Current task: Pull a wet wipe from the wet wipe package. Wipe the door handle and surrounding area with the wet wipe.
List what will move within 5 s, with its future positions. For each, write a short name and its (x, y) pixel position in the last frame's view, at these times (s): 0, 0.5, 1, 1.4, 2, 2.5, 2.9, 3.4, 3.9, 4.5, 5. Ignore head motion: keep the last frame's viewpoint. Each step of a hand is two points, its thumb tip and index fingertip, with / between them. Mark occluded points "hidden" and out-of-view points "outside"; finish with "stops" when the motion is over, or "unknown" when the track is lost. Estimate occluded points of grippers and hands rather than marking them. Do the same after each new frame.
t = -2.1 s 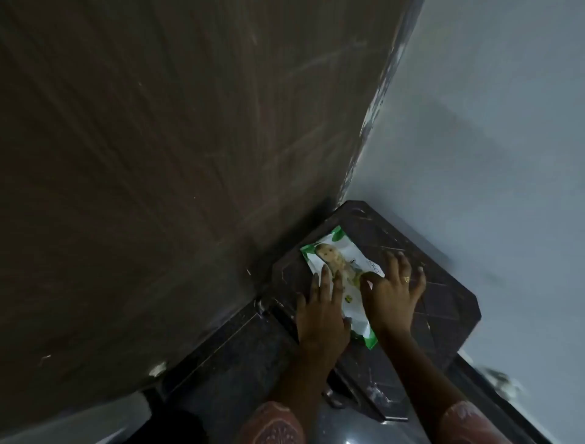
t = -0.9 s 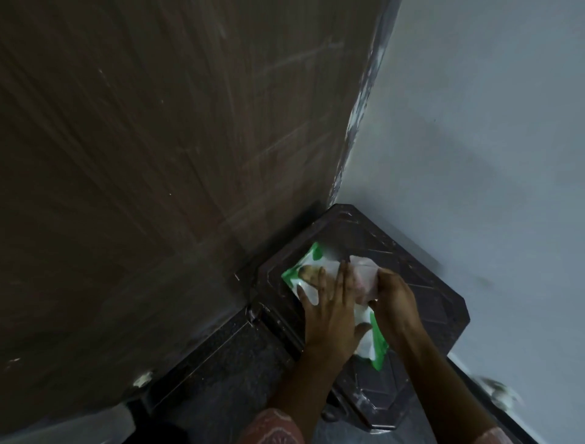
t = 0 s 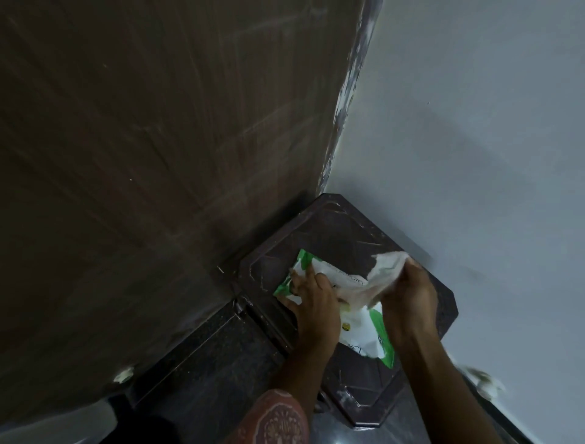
white wet wipe: (378, 278) (379, 262) hidden hidden hidden hidden hidden hidden hidden hidden hidden
green and white wet wipe package: (340, 307) (308, 311) stops
left hand: (336, 325)/(324, 304) (351, 241)/(366, 262) outside unknown
right hand: (399, 264)/(388, 257) (415, 238)/(404, 231) unknown

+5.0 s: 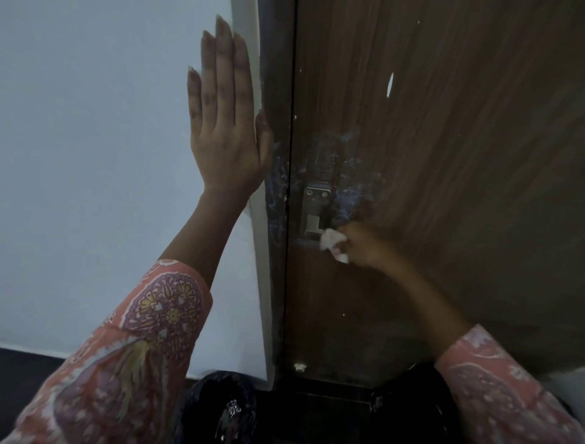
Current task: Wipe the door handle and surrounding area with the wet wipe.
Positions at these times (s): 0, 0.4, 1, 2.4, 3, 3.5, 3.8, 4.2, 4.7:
white wet wipe: (334, 244) (342, 205) (312, 189) (298, 221) (321, 234) (325, 231) (298, 241) (300, 243) (324, 250)
left hand: (253, 103)/(227, 46) (252, 106)/(229, 46) (250, 107)/(227, 48) (244, 107)/(233, 50) (246, 107)/(221, 51) (245, 109)/(217, 52) (250, 104)/(223, 49) stops
right hand: (335, 247)/(333, 250) (350, 204)/(339, 198) (331, 204)/(314, 188) (289, 247)/(290, 239) (336, 248)/(330, 245) (343, 245)/(329, 223) (322, 261)/(313, 236) (309, 278)/(298, 248) (333, 266)/(329, 257)

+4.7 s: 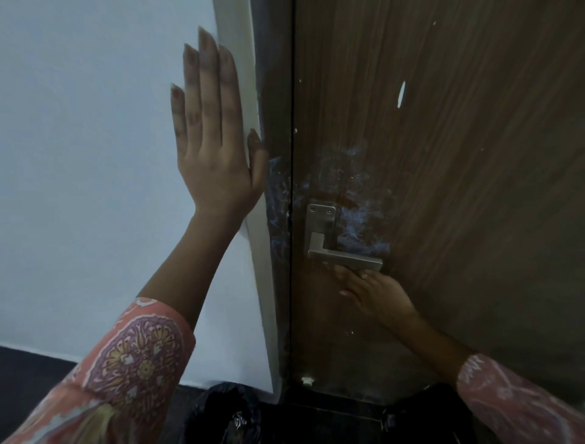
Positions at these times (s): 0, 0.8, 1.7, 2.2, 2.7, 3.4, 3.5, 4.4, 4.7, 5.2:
white wet wipe: (331, 266) (368, 237) (393, 229) (350, 197) (351, 205) (348, 221) (347, 216) (368, 215) (361, 205) (323, 191)
right hand: (339, 285)/(336, 273) (371, 268)/(362, 239) (396, 262)/(384, 231) (364, 231)/(344, 202) (359, 213)/(344, 208) (364, 220)/(348, 215) (362, 206)/(351, 210) (379, 227)/(367, 210) (371, 214)/(363, 200) (337, 206)/(324, 191)

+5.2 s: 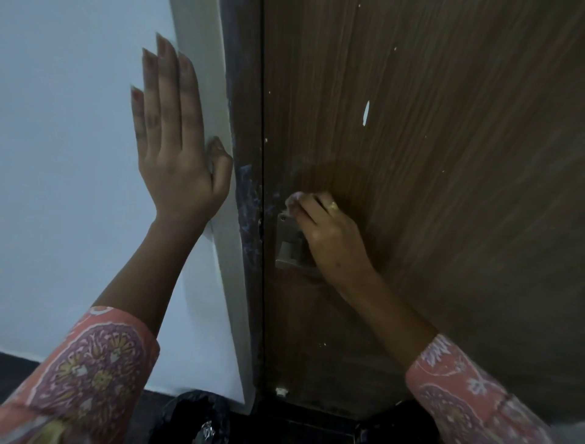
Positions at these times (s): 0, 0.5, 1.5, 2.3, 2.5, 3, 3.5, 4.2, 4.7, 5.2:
white wet wipe: (293, 201) (280, 203) (245, 213) (245, 253) (247, 254) (251, 259) (252, 250) (285, 276) (270, 263) (256, 252)
left hand: (208, 130)/(173, 65) (208, 130)/(175, 63) (198, 126)/(170, 63) (198, 127)/(172, 73) (199, 126)/(171, 74) (198, 126)/(171, 77) (197, 127)/(168, 75) (198, 125)/(167, 71) unknown
right hand: (305, 217)/(295, 202) (290, 216)/(282, 212) (250, 245)/(243, 232) (254, 269)/(260, 275) (249, 250)/(249, 250) (256, 274)/(254, 278) (253, 270)/(250, 260) (300, 273)/(298, 281) unknown

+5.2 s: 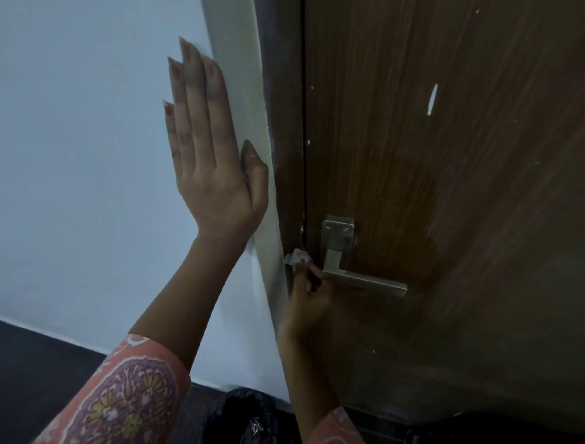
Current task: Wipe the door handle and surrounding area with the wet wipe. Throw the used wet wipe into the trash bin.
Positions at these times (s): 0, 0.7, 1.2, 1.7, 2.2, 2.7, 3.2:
white wet wipe: (298, 259) (355, 250) (353, 236) (337, 233) (360, 220) (239, 283) (165, 404)
left hand: (235, 137)/(197, 80) (238, 132)/(204, 76) (235, 136)/(203, 72) (258, 127)/(204, 74) (361, 206)/(356, 145) (228, 273)/(235, 262) (158, 411)/(161, 397)
right hand: (300, 265)/(311, 261) (361, 253)/(363, 246) (358, 230)/(360, 227) (345, 248)/(340, 234) (377, 217)/(369, 201) (255, 273)/(242, 261) (178, 394)/(169, 395)

